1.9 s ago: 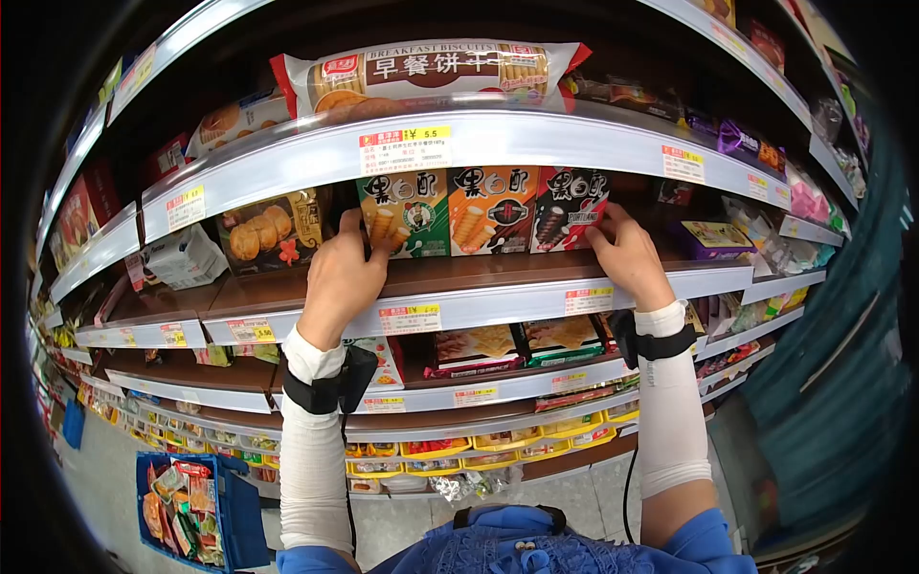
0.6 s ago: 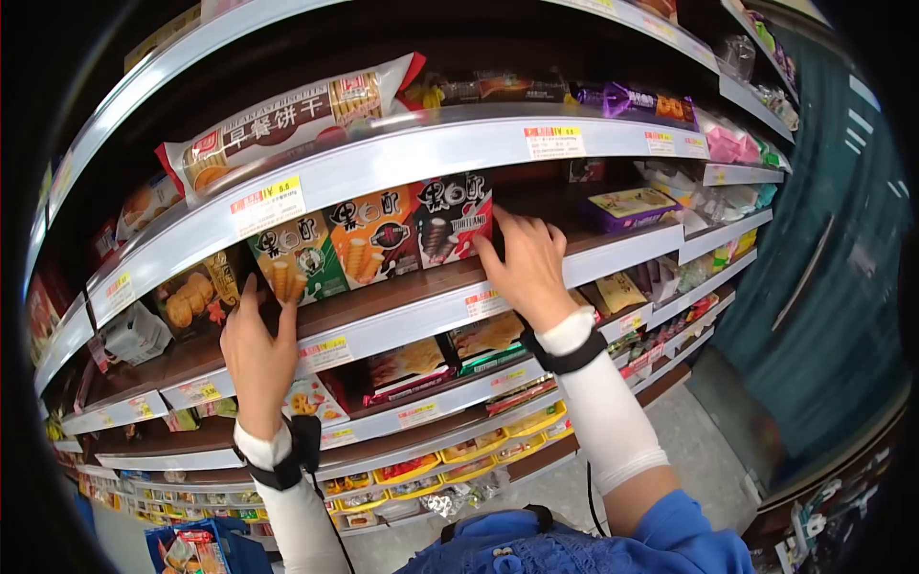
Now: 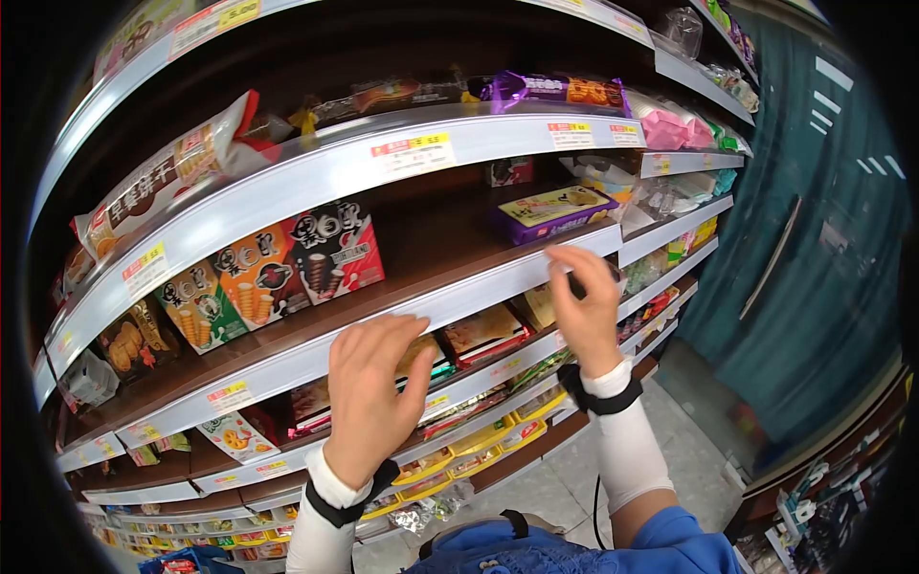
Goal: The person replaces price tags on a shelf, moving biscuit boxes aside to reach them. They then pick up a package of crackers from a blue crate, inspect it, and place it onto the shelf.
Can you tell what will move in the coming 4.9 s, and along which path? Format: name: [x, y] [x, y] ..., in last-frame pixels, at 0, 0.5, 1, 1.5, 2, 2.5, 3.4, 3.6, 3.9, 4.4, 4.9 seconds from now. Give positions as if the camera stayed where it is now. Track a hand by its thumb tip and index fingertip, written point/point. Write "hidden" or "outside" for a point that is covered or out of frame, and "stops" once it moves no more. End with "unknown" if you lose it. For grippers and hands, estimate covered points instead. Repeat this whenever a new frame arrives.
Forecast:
purple and cream biscuit pack: [554, 212] [554, 212] [554, 212] [554, 212] [554, 212] [554, 212] [554, 212] [558, 211] [568, 207] [589, 217] [584, 213]
white, red and yellow price tag: hidden hidden hidden [554, 310] [558, 340] [593, 298] [567, 246] [556, 252] [556, 249] [563, 249] [569, 252]
left hand: [426, 357]/[422, 327] [532, 277]/[527, 257] [542, 287]/[540, 271] [549, 310]/[552, 319] [545, 343]/[542, 347] [581, 298]/[575, 299] [555, 254]/[545, 255] [543, 256]/[531, 258] [543, 256]/[532, 257] [548, 250]/[538, 253] [554, 254]/[543, 251]
right hand: [558, 269]/[554, 253] [571, 212]/[565, 205] [580, 219]/[572, 209] [575, 317]/[569, 302] [581, 343]/[572, 317] [613, 299]/[604, 280] [627, 205]/[621, 202] [611, 201]/[606, 202] [616, 198]/[611, 194] [655, 214]/[643, 213] [641, 217]/[636, 210]

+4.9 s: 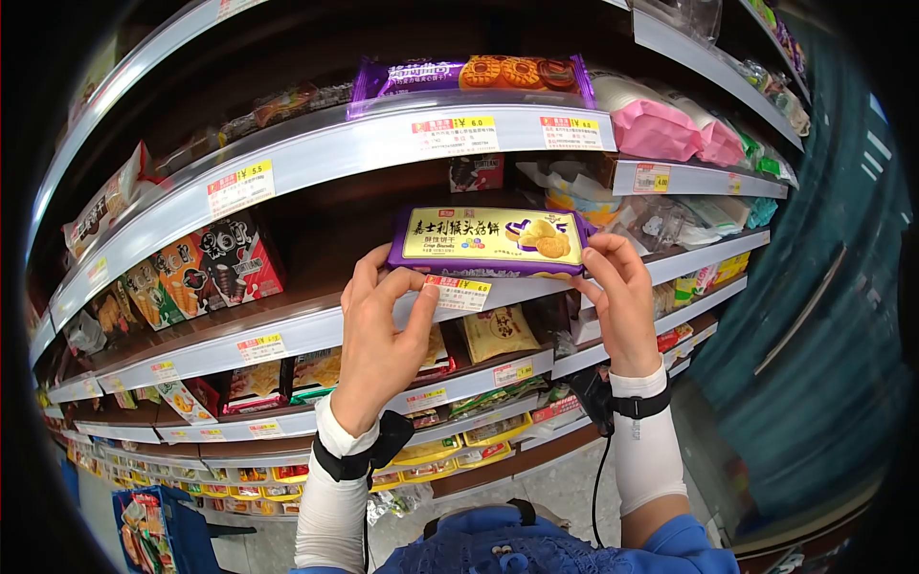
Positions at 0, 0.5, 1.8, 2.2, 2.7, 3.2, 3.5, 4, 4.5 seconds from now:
purple and cream biscuit pack: [490, 241] [478, 231] [480, 222] [479, 230] [483, 240] [508, 227] [518, 217] [537, 202] [532, 191]
white, red and yellow price tag: [458, 293] [449, 287] [455, 283] [448, 278] [449, 276] [443, 277] [439, 280] [438, 283] [421, 253]
left hand: [431, 294]/[424, 287] [424, 287]/[415, 282] [430, 280]/[423, 275] [420, 274]/[410, 269] [423, 273]/[417, 270] [417, 275]/[414, 274] [413, 278]/[410, 278] [413, 280]/[410, 279] [398, 255]/[392, 257]
right hand: [591, 252]/[590, 240] [572, 251]/[582, 205] [547, 227]/[563, 182] [555, 231]/[565, 191] [552, 251]/[570, 201] [567, 228]/[579, 207] [566, 232]/[595, 185] [561, 218]/[584, 192] [544, 204]/[568, 181]

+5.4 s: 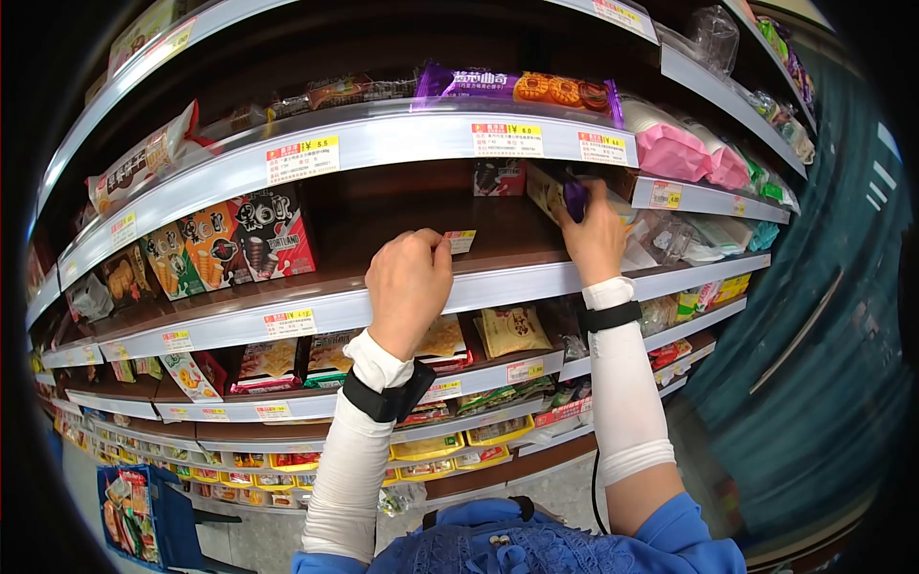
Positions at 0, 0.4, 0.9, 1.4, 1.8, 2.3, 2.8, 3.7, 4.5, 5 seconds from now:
purple and cream biscuit pack: [557, 195] [552, 198] [564, 199] [542, 196] [523, 205] [514, 200] [502, 202] [474, 200] [475, 210] [479, 211]
white, red and yellow price tag: [458, 241] [462, 242] [463, 243] [463, 244] [464, 246] [465, 246] [442, 246] [430, 259] [421, 261] [421, 261]
red and black wafer roll box: [498, 177] [485, 177] [477, 180] [474, 181] [459, 186] [451, 186] [440, 186] [369, 204] [386, 211] hidden
left hand: [445, 239]/[435, 245] [447, 241]/[437, 247] [445, 244]/[437, 246] [444, 250]/[438, 251] [446, 248]/[438, 251] [446, 249]/[438, 252] [417, 249]/[410, 255] [402, 250]/[394, 251] [377, 237]/[379, 230] [380, 223]/[378, 221]
right hand: [562, 206]/[584, 187] [563, 217]/[585, 196] [571, 212]/[594, 192] [555, 209]/[578, 188] [548, 223]/[572, 196] [532, 214]/[554, 188] [523, 220]/[543, 190] [497, 212]/[515, 179] [503, 223]/[523, 190] [512, 215]/[532, 191]

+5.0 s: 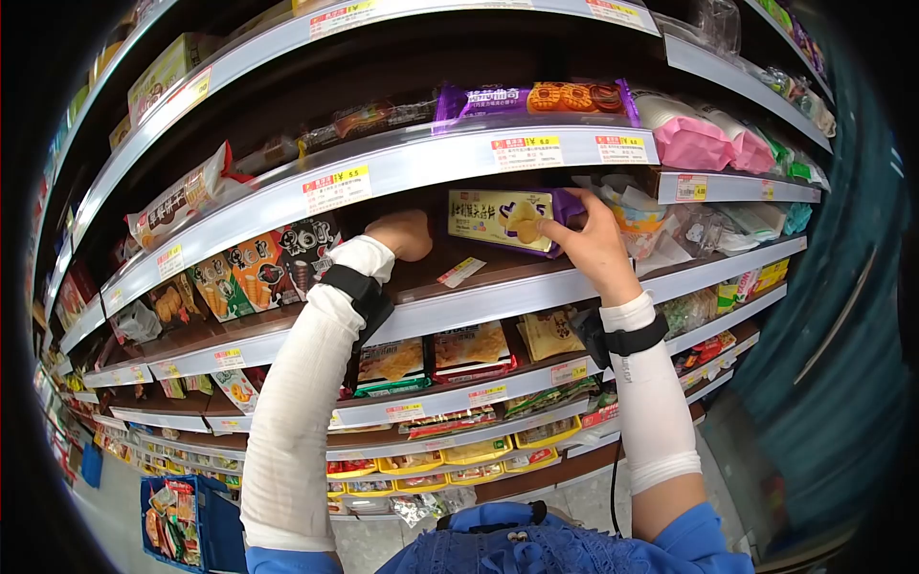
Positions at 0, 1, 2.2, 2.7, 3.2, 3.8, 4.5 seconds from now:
purple and cream biscuit pack: [511, 221] [536, 223] [529, 223] stops
red and black wafer roll box: hidden hidden [420, 229] [419, 228] [414, 231] [396, 231] [392, 236]
left hand: [418, 239]/[416, 236] [412, 244]/[418, 227] [392, 251]/[406, 228] [386, 259]/[407, 233] [393, 258]/[393, 242] [401, 265]/[405, 255] [400, 266]/[410, 250]
right hand: [541, 222]/[560, 197] [593, 228]/[608, 192] [545, 288]/[546, 268] [537, 298]/[538, 280] [461, 264]/[444, 239] [434, 251]/[413, 228] [430, 257]/[408, 237]

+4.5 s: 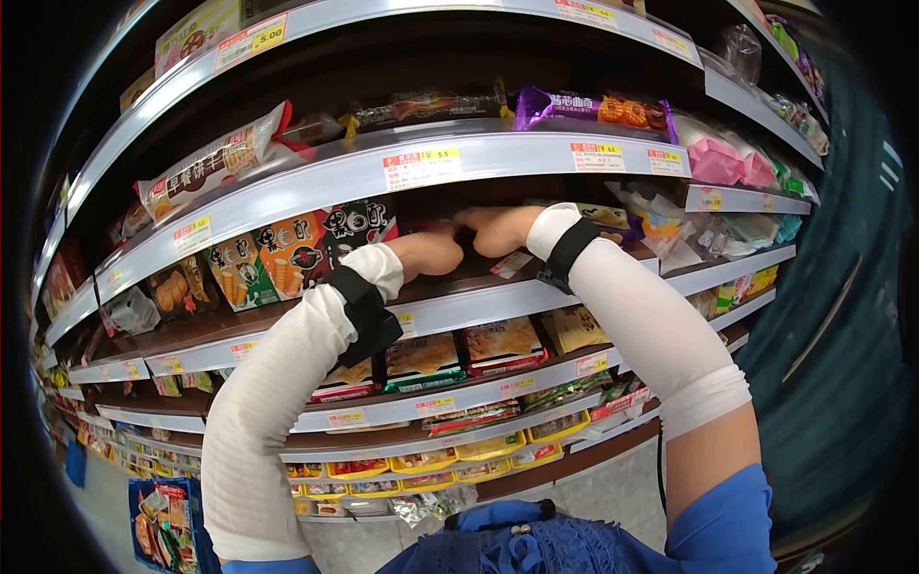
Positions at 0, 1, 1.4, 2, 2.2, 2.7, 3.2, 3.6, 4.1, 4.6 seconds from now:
red and black wafer roll box: [442, 225] [458, 208] [452, 206] [454, 204] [431, 212] [437, 206] hidden hidden hidden hidden
left hand: [453, 256]/[456, 241] [464, 248]/[455, 234] [451, 241]/[443, 231] [445, 246]/[456, 228] [455, 268]/[458, 256] [456, 249]/[457, 231] [444, 248]/[451, 236] [454, 260]/[450, 245] [456, 232]/[432, 224] [450, 228]/[433, 204]
right hand: [483, 248]/[454, 228] [536, 274]/[500, 247] [537, 279]/[507, 249] [536, 285]/[511, 254] [531, 283]/[506, 249] [534, 289]/[510, 258] [536, 293]/[511, 263] [536, 297]/[511, 264] stops

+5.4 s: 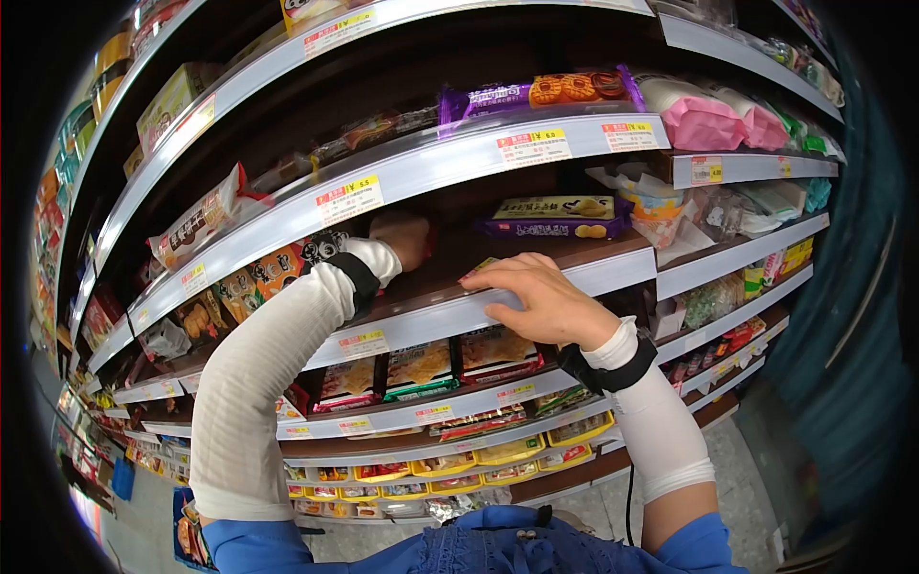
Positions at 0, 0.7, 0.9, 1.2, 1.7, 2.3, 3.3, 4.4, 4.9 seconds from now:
red and black wafer roll box: [428, 244] [429, 240] [428, 243] [425, 248] [429, 243] [428, 236] [441, 253] [408, 252] [434, 251]
left hand: [413, 248]/[412, 239] [424, 232]/[423, 230] [425, 237]/[422, 235] [416, 228]/[415, 230] [420, 227]/[418, 229] [417, 249]/[416, 241] [426, 276]/[429, 269] [406, 295]/[424, 280] [409, 335]/[419, 316]
right hand: [495, 309]/[472, 284] [494, 308]/[474, 286] [496, 311]/[473, 286] [495, 311]/[473, 288] [496, 313]/[473, 290] [494, 310]/[473, 287] [466, 271]/[458, 239] [439, 279]/[440, 224] [461, 273]/[470, 226]

